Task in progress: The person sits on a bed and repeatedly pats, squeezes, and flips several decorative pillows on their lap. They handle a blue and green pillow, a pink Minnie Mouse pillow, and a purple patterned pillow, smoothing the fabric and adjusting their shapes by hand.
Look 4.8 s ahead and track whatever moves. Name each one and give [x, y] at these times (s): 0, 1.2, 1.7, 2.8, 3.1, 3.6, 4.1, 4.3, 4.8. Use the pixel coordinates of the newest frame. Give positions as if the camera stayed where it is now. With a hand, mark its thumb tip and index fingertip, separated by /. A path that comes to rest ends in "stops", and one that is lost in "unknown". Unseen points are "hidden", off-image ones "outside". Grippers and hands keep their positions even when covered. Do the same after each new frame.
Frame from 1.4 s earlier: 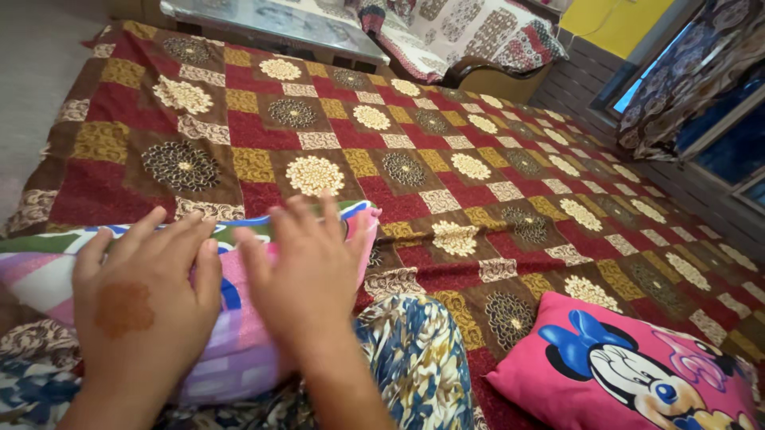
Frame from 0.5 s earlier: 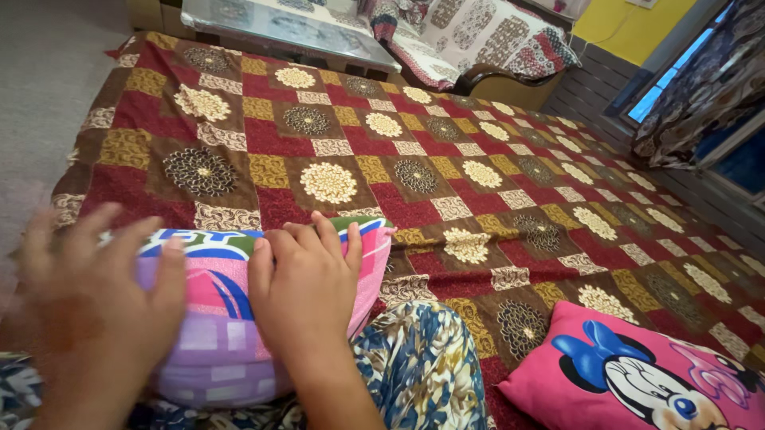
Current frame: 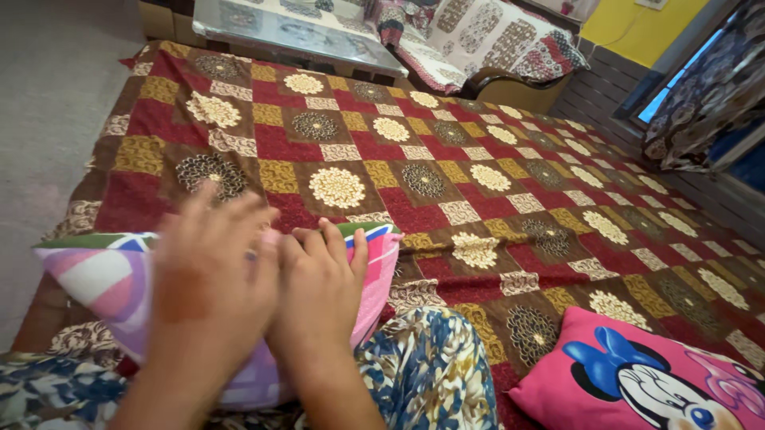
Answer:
pink and purple patterned pillow with green edge: [221, 313] [234, 305] [234, 298] [243, 301] [243, 304] [230, 307] [248, 300] [239, 303] [220, 299]
left hand: [273, 240]/[266, 210] [270, 247]/[265, 230] [140, 218]/[115, 198] [279, 227]/[265, 239] [282, 239]/[272, 240] [183, 214]/[156, 186] [287, 228]/[270, 229] [283, 230]/[265, 235] [336, 235]/[324, 212]
right hand: [268, 259]/[277, 240] [260, 217]/[268, 227] [270, 215]/[284, 241] [391, 183]/[397, 170] [296, 217]/[302, 234] [293, 220]/[301, 232] [310, 220]/[329, 222] [366, 206]/[392, 212] [359, 219]/[348, 231]

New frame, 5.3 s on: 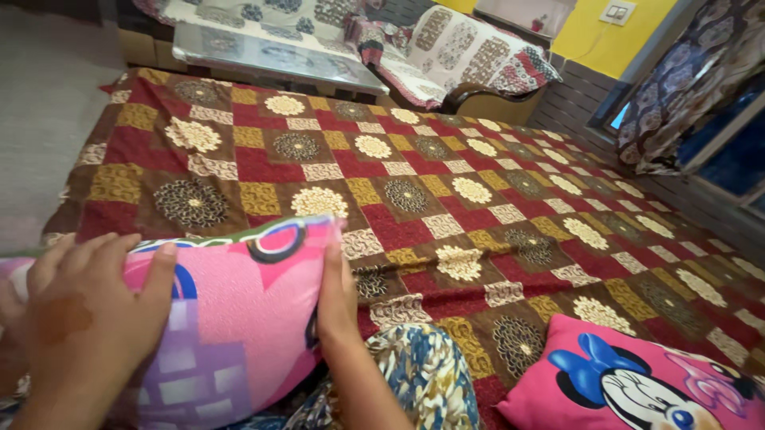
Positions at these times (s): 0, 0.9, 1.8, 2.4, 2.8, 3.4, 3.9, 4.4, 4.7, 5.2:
pink and purple patterned pillow with green edge: [185, 332] [229, 312] [237, 324] [221, 329] [224, 329] [233, 331] [215, 334] [219, 329] stops
left hand: [167, 257]/[126, 243] [253, 231]/[234, 200] [262, 284]/[255, 248] [161, 249]/[141, 232] [270, 264]/[262, 257] [274, 272]/[268, 258] [115, 263]/[91, 249] [276, 261]/[269, 241] [270, 266]/[263, 243] [271, 270]/[267, 242]
right hand: [339, 248]/[324, 242] [199, 296]/[227, 236] [278, 243]/[288, 241] [278, 254]/[288, 251] [273, 264]/[283, 251] [292, 243]/[296, 238] [282, 253]/[290, 248] [278, 254]/[288, 240] [342, 228]/[347, 217] [287, 244]/[287, 226]

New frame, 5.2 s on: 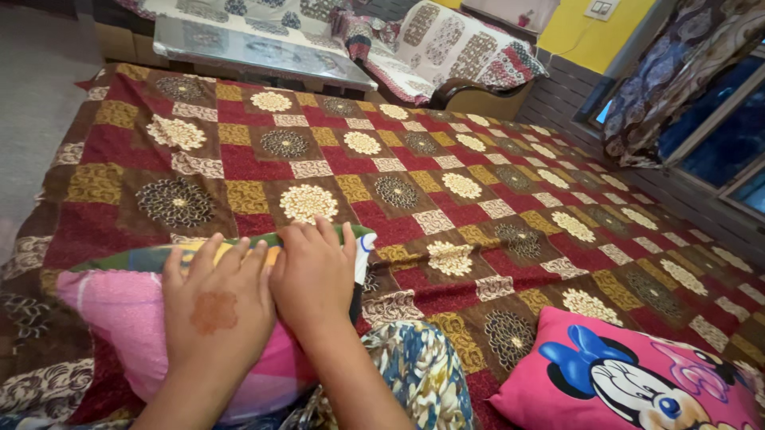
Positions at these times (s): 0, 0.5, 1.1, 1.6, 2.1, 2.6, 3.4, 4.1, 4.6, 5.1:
pink and purple patterned pillow with green edge: [218, 328] [210, 326] [216, 323] [216, 318] [217, 322] [221, 324] [208, 316] [190, 313] [185, 305] [138, 304]
left hand: [266, 270]/[261, 242] [85, 248]/[62, 229] [262, 258]/[256, 233] [266, 266]/[253, 238] [233, 269]/[222, 239] [215, 216]/[215, 184] [250, 254]/[238, 237] [60, 280]/[50, 278] [79, 231]/[67, 217] [206, 202]/[204, 185]
right hand: [282, 244]/[281, 226] [275, 244]/[279, 235] [273, 251]/[280, 232] [397, 208]/[403, 201] [273, 244]/[272, 240] [273, 245]/[278, 236] [370, 204]/[387, 185] [257, 241]/[323, 197] [324, 232]/[327, 249] [131, 245]/[158, 208]

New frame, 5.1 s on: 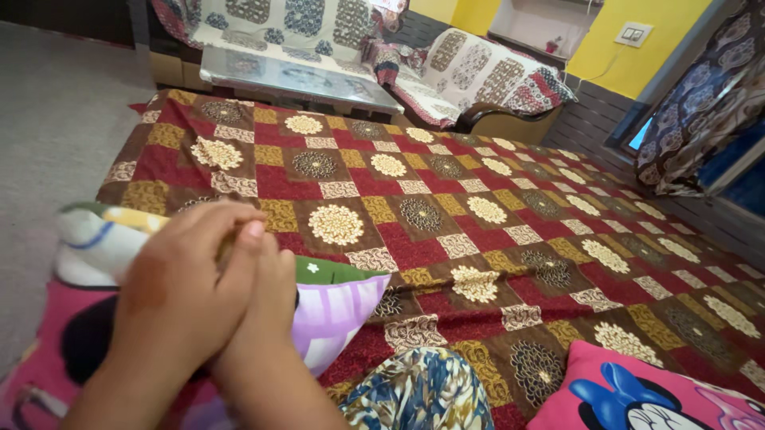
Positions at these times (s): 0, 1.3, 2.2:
pink and purple patterned pillow with green edge: [185, 322] [230, 314] [240, 321]
left hand: [254, 229]/[252, 212] [264, 240]/[256, 234] [263, 270]/[251, 242]
right hand: [182, 265]/[208, 231] [277, 245]/[303, 255] [272, 267]/[291, 240]

